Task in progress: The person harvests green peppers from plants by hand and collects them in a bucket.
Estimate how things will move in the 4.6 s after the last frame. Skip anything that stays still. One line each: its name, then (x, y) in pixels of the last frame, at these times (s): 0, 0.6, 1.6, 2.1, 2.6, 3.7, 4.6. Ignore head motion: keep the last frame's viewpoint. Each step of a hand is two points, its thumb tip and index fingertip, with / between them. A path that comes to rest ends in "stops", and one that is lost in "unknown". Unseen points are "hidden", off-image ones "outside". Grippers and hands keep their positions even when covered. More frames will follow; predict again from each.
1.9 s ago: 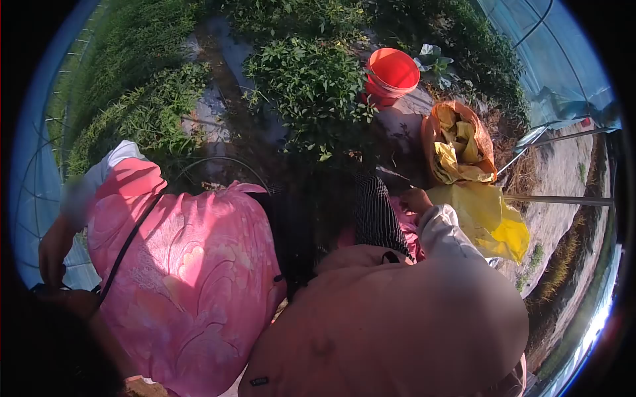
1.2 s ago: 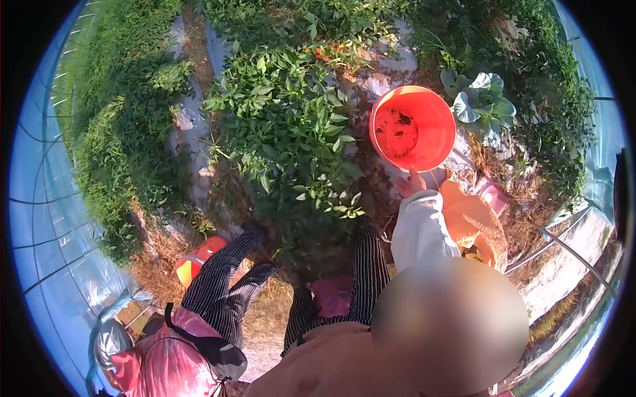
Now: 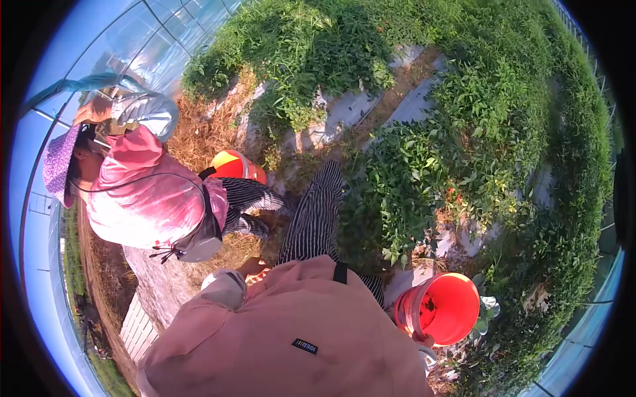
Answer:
orange plastic bucket: (439, 310) (457, 234) (432, 56) (408, 21) (413, 37) (415, 43) (415, 43)
left hand: (270, 266)/(266, 270) (283, 143)/(283, 148) (283, 83)/(284, 84) (303, 48)/(304, 51) (352, 40)/(353, 42) (380, 58)/(378, 51) (363, 44)/(360, 43)
right hand: (428, 333)/(423, 330) (444, 251)/(443, 250) (437, 62)/(435, 67) (418, 18)/(417, 21) (423, 40)/(421, 41) (401, 60)/(401, 61) (366, 37)/(367, 39)

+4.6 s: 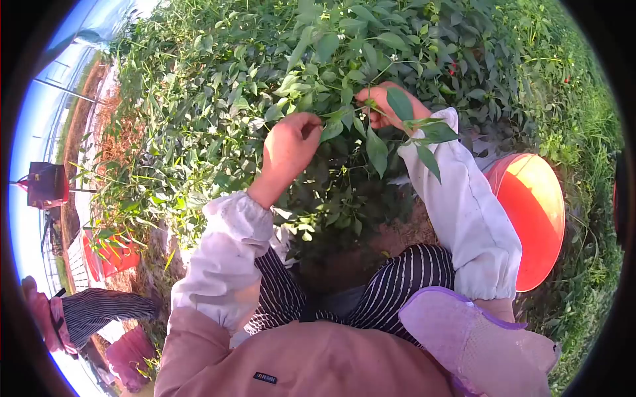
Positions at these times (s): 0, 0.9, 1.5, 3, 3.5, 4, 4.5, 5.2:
handful of green peppers: hidden (347, 135) (362, 119) hidden (262, 167) (257, 165) (287, 172) (317, 148)
left hand: (320, 132)/(313, 121) (322, 106)/(317, 99) (324, 113)/(323, 122) (207, 171)/(224, 180) (223, 181)/(234, 175) (243, 198)/(255, 195) (256, 180)/(267, 183) (201, 146)/(214, 148)
right hand: (362, 95)/(363, 107) (336, 117)/(336, 123) (351, 97)/(345, 108) (277, 132)/(276, 133) (265, 162)/(269, 159) (248, 181)/(243, 166) (264, 160)/(267, 180) (252, 163)/(252, 152)

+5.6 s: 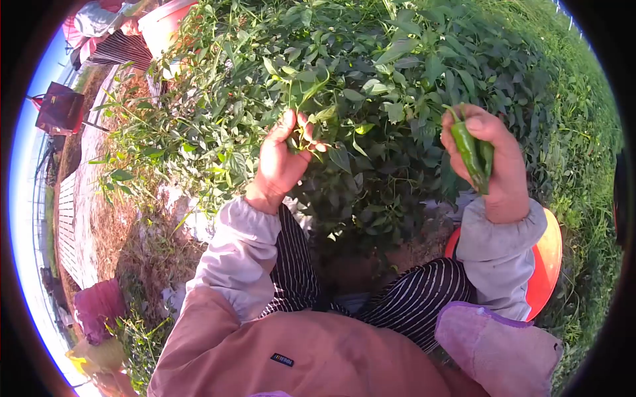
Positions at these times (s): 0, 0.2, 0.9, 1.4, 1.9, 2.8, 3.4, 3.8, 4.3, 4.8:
handful of green peppers: (473, 154) (566, 231) hidden hidden hidden hidden hidden hidden hidden hidden
handful of small green peppers: hidden hidden (355, 164) (384, 132) (421, 91) hidden hidden hidden hidden hidden
left hand: (287, 114)/(299, 122) (264, 110)/(276, 127) (269, 125)/(277, 147) (285, 123)/(294, 148) (278, 126)/(286, 146) (201, 145)/(207, 155) (207, 146)/(215, 155) (215, 131)/(225, 136) (207, 114)/(216, 115) (227, 137)/(232, 135)
right hand: (475, 120)/(446, 123) (568, 218)/(564, 211) (357, 146)/(355, 148) (345, 150)/(339, 143) (425, 70)/(420, 84) (349, 132)/(353, 135) (294, 137)/(295, 130) (319, 128)/(328, 137) (353, 153)/(352, 150) (352, 196)/(344, 191)

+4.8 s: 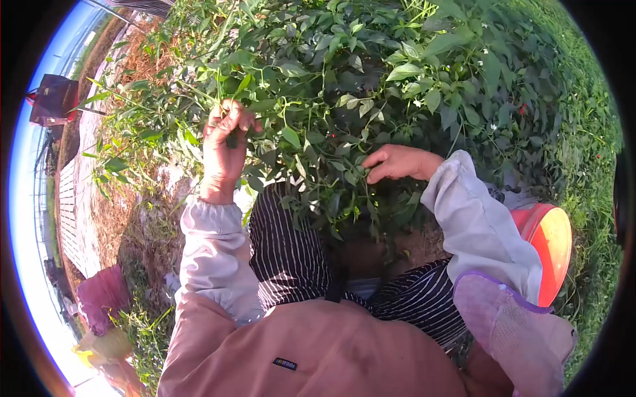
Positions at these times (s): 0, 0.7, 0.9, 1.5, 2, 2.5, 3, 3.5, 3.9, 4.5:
handful of green and red peppers: hidden (395, 145) (367, 135) (398, 146) (350, 163) (396, 145) (367, 129) (416, 132) (558, 230) hidden
left hand: (233, 113)/(238, 111) (354, 141)/(364, 118) (351, 133)/(355, 111) (298, 88)/(297, 89) (325, 101)/(330, 91) (348, 140)/(355, 127) (317, 89)/(315, 86) (330, 99)/(333, 88) (264, 62)/(271, 68) (297, 88)/(306, 77)
right hand: (372, 180)/(362, 174) (373, 129)/(362, 135) (357, 156)/(353, 134) (379, 125)/(383, 125) (343, 184)/(345, 170) (375, 123)/(367, 133) (356, 148)/(361, 133) (398, 94)/(390, 109) (568, 230)/(578, 214) (294, 171)/(304, 170)

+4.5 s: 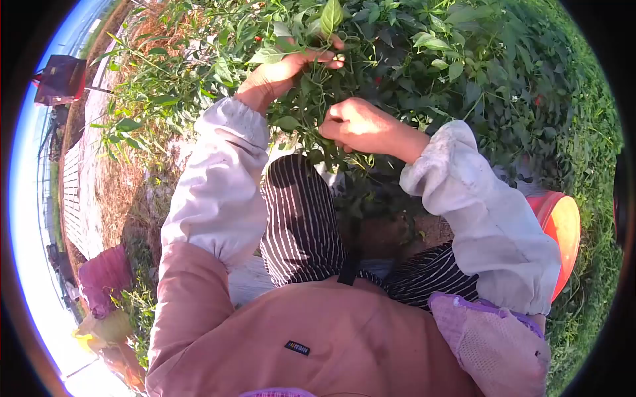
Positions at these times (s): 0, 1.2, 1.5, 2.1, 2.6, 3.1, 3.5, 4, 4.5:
handful of green peppers: hidden hidden hidden hidden (379, 73) (341, 73) (363, 52) (390, 194) hidden
left hand: (333, 51)/(340, 43) (260, 43)/(275, 32) (280, 62)/(291, 52) (275, 70)/(288, 61) (291, 48)/(309, 34) (297, 45)/(315, 35) (333, 53)/(332, 51) (302, 43)/(315, 40) (382, 103)/(394, 67)
right hand: (325, 133)/(334, 134) (349, 171)/(351, 173) (402, 98)/(385, 101) (366, 52)/(335, 49) (376, 55)/(366, 51) (331, 87)/(337, 68) (343, 28)/(321, 49) (370, 183)/(371, 186) (403, 82)/(388, 87)

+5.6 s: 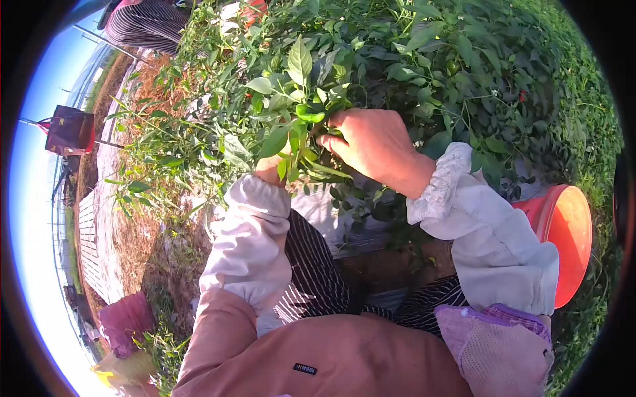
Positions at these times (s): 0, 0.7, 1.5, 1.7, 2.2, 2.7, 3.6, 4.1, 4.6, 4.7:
handful of green peppers: (330, 123) (385, 130) (425, 148) (424, 149) (420, 153) (417, 157) hidden hidden (409, 171) (434, 172)
left hand: (297, 117)/(310, 101) (294, 139)/(303, 128) (230, 116)/(238, 113) (232, 115)/(241, 111) (235, 113)/(244, 109) (246, 103)/(253, 101) (240, 100)/(242, 98) (231, 108)/(233, 103) stops
right hand: (331, 140)/(347, 135) (348, 108)/(356, 121) (404, 137)/(403, 138) (406, 168)/(409, 166) (375, 165)/(384, 167) (412, 163)/(411, 151) (395, 157)/(400, 154) (388, 157)/(390, 151) (383, 165)/(386, 162) (411, 163)/(415, 156)

